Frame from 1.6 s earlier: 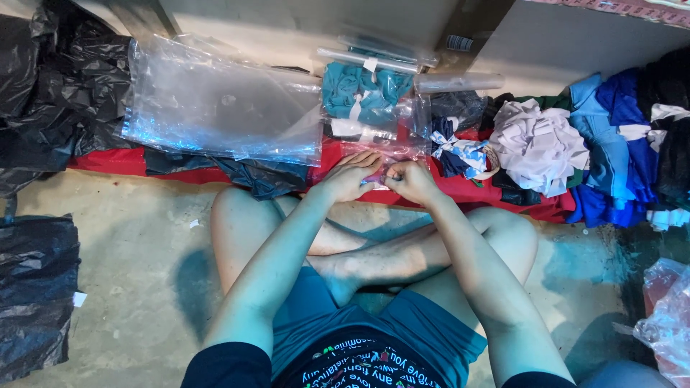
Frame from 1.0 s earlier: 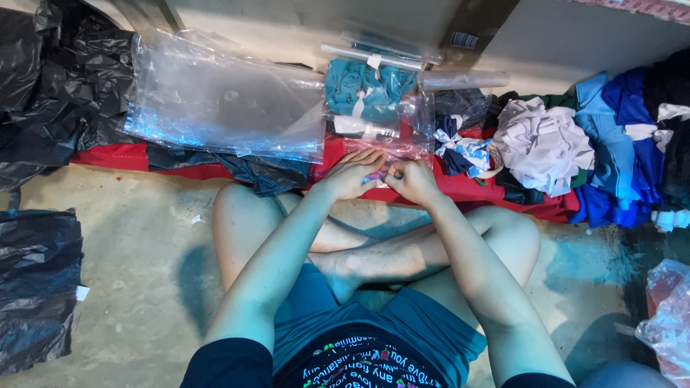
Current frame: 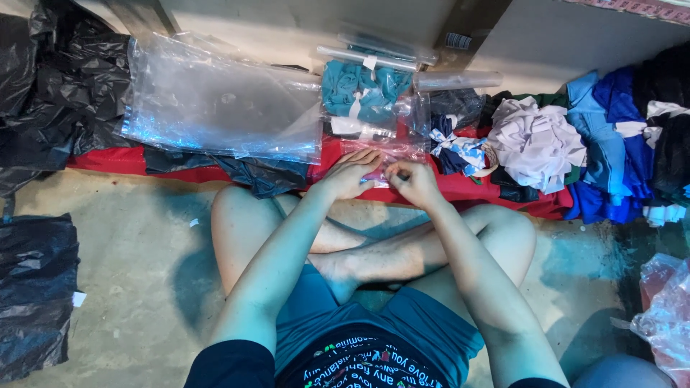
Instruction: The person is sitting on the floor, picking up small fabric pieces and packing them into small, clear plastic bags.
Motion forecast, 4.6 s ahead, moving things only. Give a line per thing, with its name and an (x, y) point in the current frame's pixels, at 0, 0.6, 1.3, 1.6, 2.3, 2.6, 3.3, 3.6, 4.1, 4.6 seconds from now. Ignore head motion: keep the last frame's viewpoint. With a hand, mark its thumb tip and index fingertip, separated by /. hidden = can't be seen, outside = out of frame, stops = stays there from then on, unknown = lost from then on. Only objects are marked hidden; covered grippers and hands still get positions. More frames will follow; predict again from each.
right hand: (389, 178)/(386, 172) (385, 174)/(386, 173) (389, 177)/(390, 177) (386, 171)/(388, 174) (387, 174)/(391, 171) (392, 174)/(388, 173) (386, 172)/(392, 167) (392, 170)/(394, 164) (418, 166)/(409, 169) (414, 183)/(407, 181)

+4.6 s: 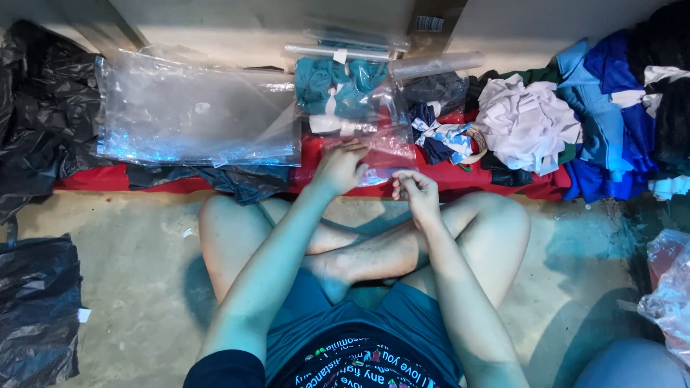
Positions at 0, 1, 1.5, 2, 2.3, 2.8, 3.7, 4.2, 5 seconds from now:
small clear plastic bag: (374, 158) (382, 174) stops
left hand: (366, 166)/(369, 151) (396, 176)/(398, 173) (363, 174)/(366, 190) (362, 202)/(369, 210) (368, 215)/(376, 229) (411, 238)/(419, 241) outside outside outside
right hand: (402, 176)/(394, 175) (403, 174)/(395, 177) (387, 187)/(381, 190) (370, 224)/(375, 213) (375, 222)/(377, 219) (448, 231)/(436, 242) (610, 258)/(607, 253) outside outside

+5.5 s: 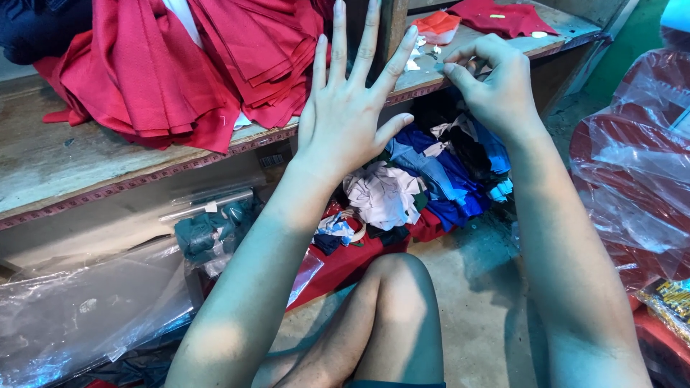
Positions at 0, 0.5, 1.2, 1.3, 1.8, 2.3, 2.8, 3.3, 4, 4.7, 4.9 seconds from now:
small clear plastic bag: (303, 274) (303, 274) (303, 274) (303, 274) (303, 274) (303, 274) (303, 274) (303, 274) (274, 271) stops
left hand: (410, 109)/(415, 33) (411, 108)/(413, 34) (411, 110)/(414, 35) (412, 110)/(415, 37) (380, 174)/(384, 145) (270, 381)/(275, 351) (306, 351)/(308, 334) (247, 314)/(237, 291) (272, 295)/(273, 282) (264, 282)/(268, 275) (265, 281)/(267, 272)
right hand: (449, 68)/(452, 64) (448, 70)/(441, 66) (441, 56)/(441, 59) (444, 56)/(442, 59) (408, 224)/(395, 203) (328, 300)/(324, 292) (310, 298)/(298, 286) (324, 335)/(311, 326) (289, 295)/(284, 290) (278, 292)/(274, 282) (280, 294)/(270, 284)

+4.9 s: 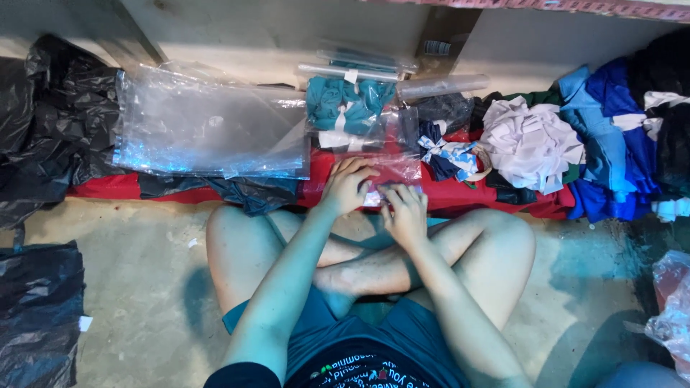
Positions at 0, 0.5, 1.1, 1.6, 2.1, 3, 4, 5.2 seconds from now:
small clear plastic bag: (378, 179) (382, 180) (381, 178) (384, 179) (383, 180) (383, 173) (386, 171) (389, 169)

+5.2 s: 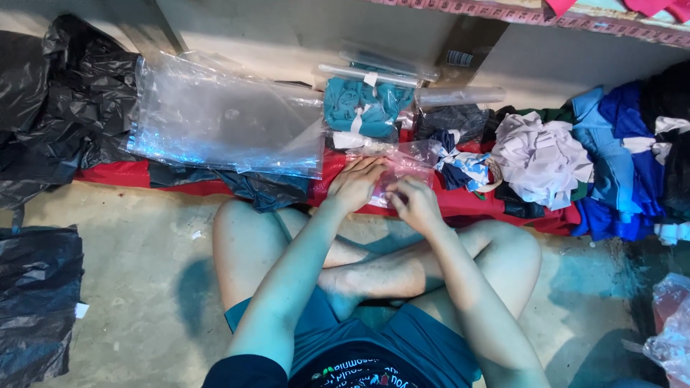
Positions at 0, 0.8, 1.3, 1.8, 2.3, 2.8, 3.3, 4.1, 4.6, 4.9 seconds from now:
left hand: (377, 177)/(385, 169) (377, 175)/(383, 168) (365, 192)/(375, 178) (376, 196)/(382, 176) (379, 192)/(378, 182) (378, 192)/(379, 175) stops
right hand: (390, 197)/(387, 190) (388, 195)/(385, 190) (387, 197)/(384, 194) (387, 191)/(386, 189) (392, 188)/(391, 185) stops

